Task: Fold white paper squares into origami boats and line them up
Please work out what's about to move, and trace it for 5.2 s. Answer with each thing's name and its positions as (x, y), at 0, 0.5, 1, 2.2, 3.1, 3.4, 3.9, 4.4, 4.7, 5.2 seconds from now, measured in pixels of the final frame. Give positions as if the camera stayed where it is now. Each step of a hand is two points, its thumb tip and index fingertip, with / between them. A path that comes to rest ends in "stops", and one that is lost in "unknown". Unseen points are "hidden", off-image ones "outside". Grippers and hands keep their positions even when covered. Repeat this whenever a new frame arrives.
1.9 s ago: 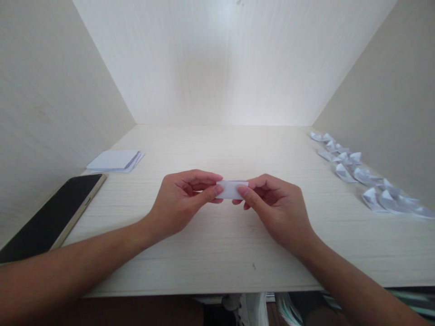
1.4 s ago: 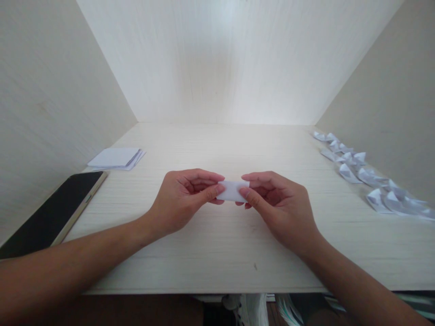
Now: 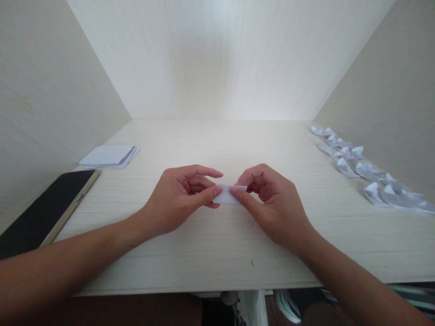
small folded white paper: (228, 195) (225, 198) (224, 201) (236, 194) (232, 193) (225, 195) (218, 193) (221, 185) stops
left hand: (225, 189)/(224, 179) (225, 192)/(226, 183) (226, 192)/(226, 189) (227, 205)/(222, 201) (222, 191)/(212, 209) (221, 189)/(211, 209) (233, 198)/(210, 215) (232, 197)/(211, 219) (233, 203)/(213, 222) (232, 205)/(214, 219)
right hand: (231, 188)/(240, 186) (230, 192)/(237, 183) (224, 192)/(228, 206) (237, 182)/(241, 199) (234, 183)/(237, 198) (227, 183)/(232, 201) (224, 180)/(231, 199) (225, 177)/(230, 195) (226, 176)/(231, 195) (227, 176)/(233, 195)

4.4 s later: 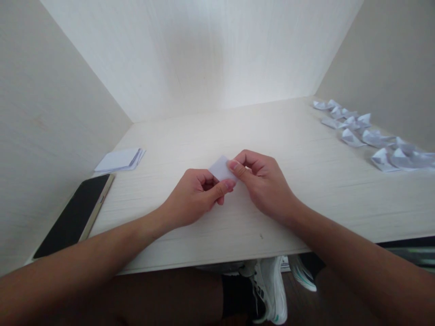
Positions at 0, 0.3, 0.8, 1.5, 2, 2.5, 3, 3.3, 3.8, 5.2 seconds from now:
small folded white paper: (223, 171) (222, 171) (222, 172) (227, 176) (228, 178) (227, 179) (226, 175) (228, 176) (229, 184) (225, 200)
left hand: (235, 181)/(218, 203) (236, 186)/(220, 205) (236, 188)/(221, 203) (224, 173)/(216, 199) (220, 170)/(212, 197) (216, 166)/(209, 195) (225, 173)/(228, 159) (226, 174)/(229, 158) (228, 178)/(224, 174) (224, 188)/(218, 183)
right hand: (225, 163)/(232, 178) (226, 162)/(233, 179) (227, 161)/(235, 179) (231, 165)/(236, 179) (229, 167)/(236, 183) (229, 169)/(236, 184) (231, 163)/(235, 182) (233, 162)/(234, 178) (233, 168)/(233, 174) (236, 203)/(232, 202)

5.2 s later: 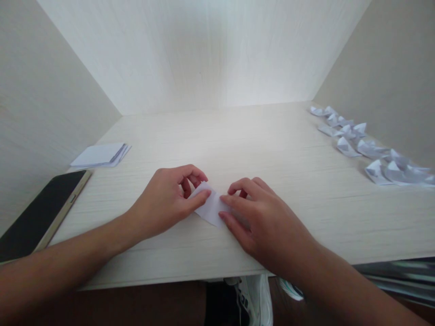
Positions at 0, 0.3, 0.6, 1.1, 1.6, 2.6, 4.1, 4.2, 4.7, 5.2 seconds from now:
small folded white paper: (212, 206) (212, 208) (216, 210) (217, 210) (217, 210) (216, 211) (213, 209) (217, 208) (225, 212) (225, 213)
left hand: (212, 192)/(207, 186) (208, 192)/(211, 192) (205, 204)/(213, 204) (197, 206)/(218, 204) (200, 203)/(217, 205) (201, 202)/(215, 209) (188, 226)/(203, 204) (201, 233)/(212, 206) (223, 260)/(220, 216) (223, 260)/(222, 216)
right hand: (224, 210)/(220, 208) (224, 210)/(220, 205) (224, 210)/(221, 207) (229, 210)/(223, 209) (228, 209)/(219, 203) (232, 209)/(221, 205) (227, 207)/(218, 200) (229, 205)/(215, 199) (228, 195)/(226, 185) (235, 205)/(228, 201)

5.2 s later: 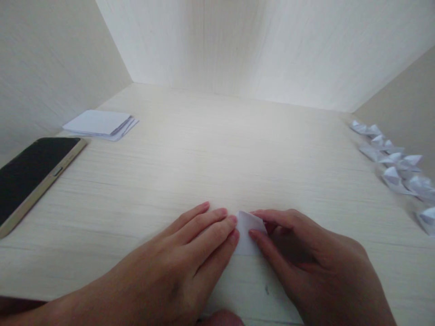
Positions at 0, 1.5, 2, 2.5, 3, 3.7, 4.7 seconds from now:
left hand: (234, 298)/(238, 235) (224, 285)/(241, 234) (220, 291)/(239, 233) (222, 296)/(241, 239) (230, 290)/(240, 240) (232, 288)/(246, 242) (210, 287)/(237, 240)
right hand: (258, 226)/(250, 219) (250, 276)/(232, 236) (254, 271)/(232, 239) (252, 274)/(234, 247) (254, 262)/(235, 250) (249, 259)/(232, 233) (288, 315)/(260, 267)

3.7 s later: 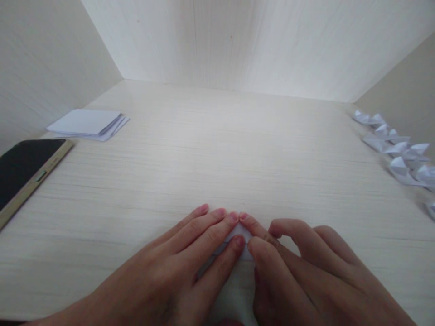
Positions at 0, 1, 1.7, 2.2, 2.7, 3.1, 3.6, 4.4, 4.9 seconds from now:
small folded white paper: (240, 233) (245, 239) (246, 240) (275, 263) (292, 214) (278, 187) (278, 187) (289, 185) (296, 185)
left hand: (235, 296)/(248, 245) (211, 293)/(239, 242) (252, 229)/(245, 213) (296, 255)/(266, 230) (307, 208)/(261, 201) (291, 198)/(267, 179) (290, 202)/(276, 163) (304, 205)/(269, 159) (309, 201)/(259, 158)
right hand: (252, 261)/(234, 235) (298, 325)/(265, 271) outside/(269, 267) (324, 316)/(319, 256) (301, 215)/(308, 206) (281, 185)/(281, 171) (282, 188)/(283, 175) (296, 193)/(299, 175) (309, 196)/(318, 182)

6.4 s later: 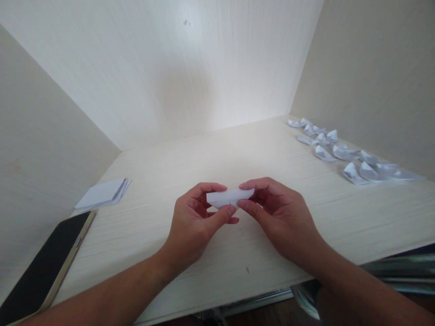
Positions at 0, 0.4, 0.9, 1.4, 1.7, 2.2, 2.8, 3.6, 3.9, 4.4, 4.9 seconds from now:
small folded white paper: (230, 197) (230, 199) (230, 199) (233, 200) (230, 199) (234, 202) (234, 206) (232, 197) (233, 201) stops
left hand: (239, 206)/(226, 190) (239, 208)/(228, 188) (242, 208)/(230, 194) (241, 209)/(231, 193) (241, 208)/(233, 190) (237, 198)/(236, 201) (237, 204)/(226, 187) (227, 193)/(224, 196) (237, 202)/(235, 199) (237, 205)/(230, 195) (239, 204)/(236, 198)
right hand: (240, 201)/(239, 190) (239, 200)/(238, 190) (240, 200)/(234, 189) (237, 202)/(237, 201) (239, 202)/(230, 203) (238, 202)/(232, 202) (236, 203)/(239, 190) (243, 195)/(246, 198) (241, 200)/(237, 202) (239, 202)/(235, 197) (238, 203)/(231, 199)

